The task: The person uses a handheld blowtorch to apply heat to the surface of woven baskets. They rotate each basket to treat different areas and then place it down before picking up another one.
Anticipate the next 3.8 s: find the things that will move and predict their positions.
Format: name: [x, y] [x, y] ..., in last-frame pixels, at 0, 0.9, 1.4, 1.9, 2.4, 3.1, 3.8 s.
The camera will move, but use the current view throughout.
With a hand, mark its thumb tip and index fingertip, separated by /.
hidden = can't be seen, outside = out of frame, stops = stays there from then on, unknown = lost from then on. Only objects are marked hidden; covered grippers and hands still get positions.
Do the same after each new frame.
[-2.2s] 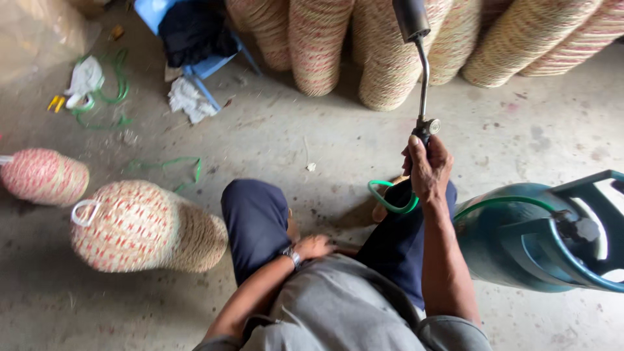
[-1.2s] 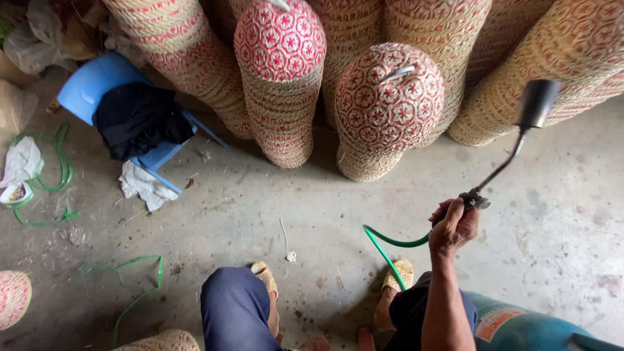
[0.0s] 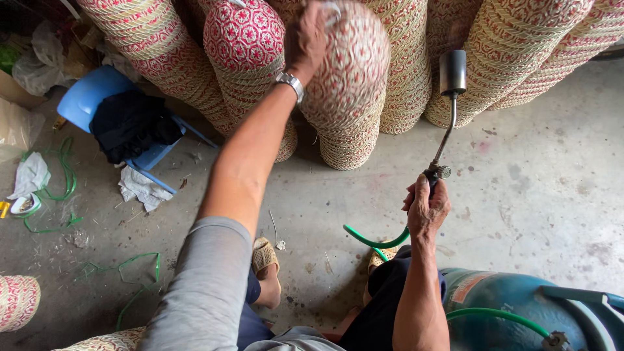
gas blowtorch with green hose: [447, 137] [327, 211] [318, 231] [321, 224] [317, 224] [291, 215] [338, 168]
red-patterned woven dome basket: [346, 54] [186, 144] [136, 242] [142, 250] [152, 249] [187, 223] [267, 257]
left hand: [318, 15]/[322, 14] [124, 121]/[134, 119] [81, 184]/[102, 177] [87, 198]/[112, 192] [115, 219]/[139, 204] [158, 214]/[183, 191] [224, 227]/[244, 211]
right hand: [423, 176]/[417, 185] [364, 259]/[371, 264] [358, 275]/[367, 283] [363, 268]/[374, 278] [358, 263]/[370, 274] [325, 264]/[335, 267] [331, 226]/[347, 222]

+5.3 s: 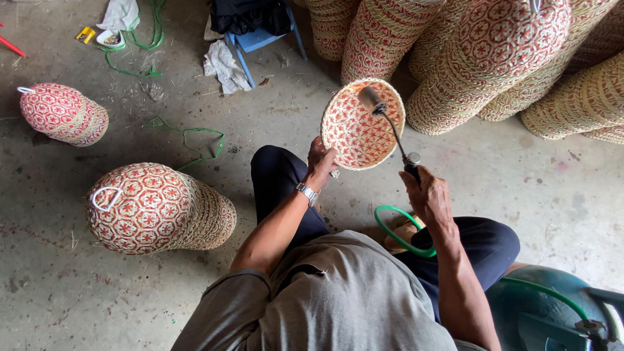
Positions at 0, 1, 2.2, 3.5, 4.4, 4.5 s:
gas blowtorch with green hose: [398, 141] [371, 150] [431, 150] [424, 159] [408, 148] [420, 142]
red-patterned woven dome basket: [363, 125] [346, 87] [339, 70] [336, 85] [346, 83] [344, 82]
left hand: [335, 150]/[331, 136] [325, 132]/[317, 117] [303, 102]/[306, 96] [329, 50]/[341, 37] [332, 83]/[332, 64] [327, 84]/[330, 68]
right hand: [400, 175]/[409, 182] [386, 182]/[397, 181] [436, 196]/[437, 208] [436, 200]/[432, 213] [424, 186]/[424, 205] [428, 182]/[428, 201]

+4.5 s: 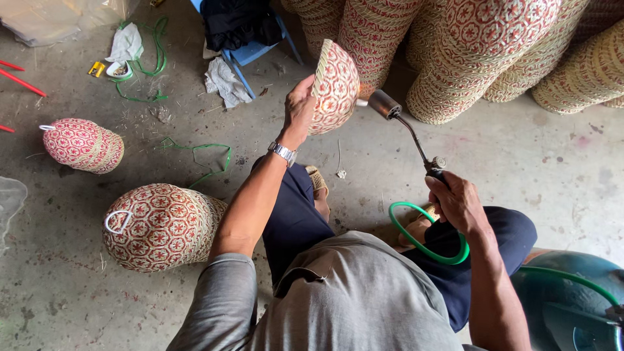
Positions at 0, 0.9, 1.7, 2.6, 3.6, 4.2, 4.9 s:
gas blowtorch with green hose: [416, 139] [433, 130] [419, 146] [428, 136] [425, 122] [350, 112] [395, 108]
red-patterned woven dome basket: [333, 88] [310, 91] [317, 74] [316, 84] [299, 73] [261, 72] [128, 211]
left hand: [317, 92]/[318, 76] [254, 95]/[264, 88] [275, 102]/[280, 91] [270, 91]/[277, 84] [257, 99]/[263, 86] [224, 96]/[231, 90] [87, 263]/[85, 252]
right hand: [429, 179]/[432, 198] [455, 174]/[456, 194] [437, 184]/[439, 202] [448, 170]/[452, 189] [449, 158]/[453, 175] [396, 142]/[406, 153] [416, 155]/[423, 169]

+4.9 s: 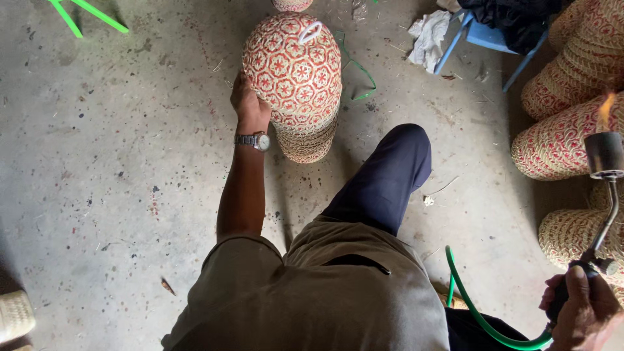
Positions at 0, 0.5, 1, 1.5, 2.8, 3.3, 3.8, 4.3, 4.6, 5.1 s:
gas blowtorch with green hose: [609, 219] [601, 219] [599, 225] outside outside outside outside [574, 243] [564, 225] [583, 230]
red-patterned woven dome basket: [293, 66] [303, 77] [295, 84] stops
red-patterned woven dome basket: outside outside outside outside outside [553, 171] [460, 117] [497, 118] [502, 117] [502, 116]
nested pair of woven baskets: hidden hidden hidden hidden outside outside outside [619, 226] outside outside
left hand: [242, 73]/[245, 63] [318, 77]/[296, 42] [286, 55]/[287, 43] [373, 77]/[368, 49] outside [492, 124]/[482, 129] [411, 104]/[408, 111] [451, 97]/[455, 100] [459, 91]/[466, 94] [467, 81]/[477, 84]
right hand: [576, 271]/[561, 285] [567, 270]/[554, 280] [563, 267]/[549, 275] outside outside [581, 259]/[587, 245] [559, 274]/[565, 272] [522, 267]/[532, 272] [540, 267]/[530, 272] [564, 275]/[546, 293]

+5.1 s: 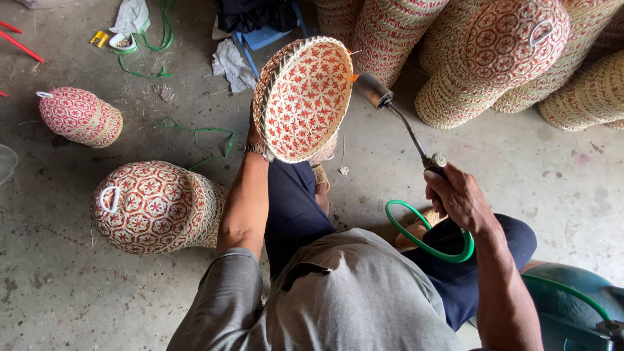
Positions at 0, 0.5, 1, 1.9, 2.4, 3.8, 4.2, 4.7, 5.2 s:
gas blowtorch with green hose: [411, 132] [416, 126] [431, 92] [414, 116] [410, 120] [415, 119] [406, 133] [400, 144] [400, 83]
red-patterned woven dome basket: [303, 99] [302, 98] [345, 134] [339, 112] [334, 103] [303, 86] [309, 88] [304, 85] [313, 100]
left hand: [266, 92]/[275, 86] [268, 92]/[279, 82] [335, 132]/[339, 124] [312, 141]/[308, 134] [308, 135]/[296, 120] [264, 104]/[259, 83] [281, 118]/[276, 104] [302, 130]/[301, 120] [329, 143]/[329, 138]
right hand: [428, 171]/[432, 189] [433, 174]/[426, 173] [396, 142]/[408, 142] [420, 162]/[423, 167] [413, 162]/[424, 173] [432, 164]/[439, 183] [422, 171]/[427, 189] [414, 180]/[421, 197] [377, 137]/[401, 131]

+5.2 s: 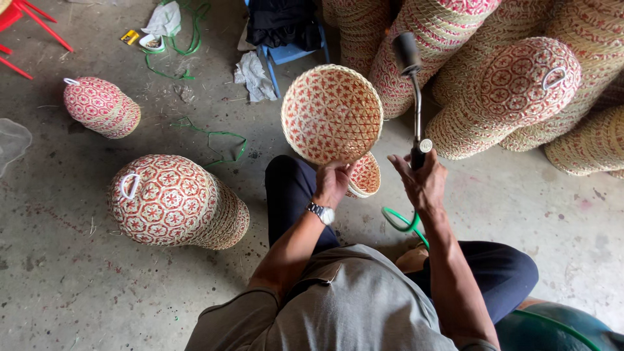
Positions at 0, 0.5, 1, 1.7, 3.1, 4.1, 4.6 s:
gas blowtorch with green hose: [417, 109] [418, 83] [430, 104] [406, 142] [412, 147] [420, 162] [413, 138]
red-patterned woven dome basket: [331, 115] [361, 151] [363, 160] [343, 133] [319, 124] [319, 121] [334, 113]
left hand: [341, 158]/[340, 153] [302, 151]/[288, 134] [322, 152]/[320, 153] [310, 147]/[302, 129] [280, 128]/[279, 119] [276, 125]/[274, 107] [312, 150]/[306, 139]
right hand: [391, 157]/[414, 155] [405, 136]/[422, 133] [428, 143]/[433, 147] [412, 182]/[415, 195] [433, 183]/[434, 201] [441, 197]/[445, 216] [427, 176]/[430, 193]

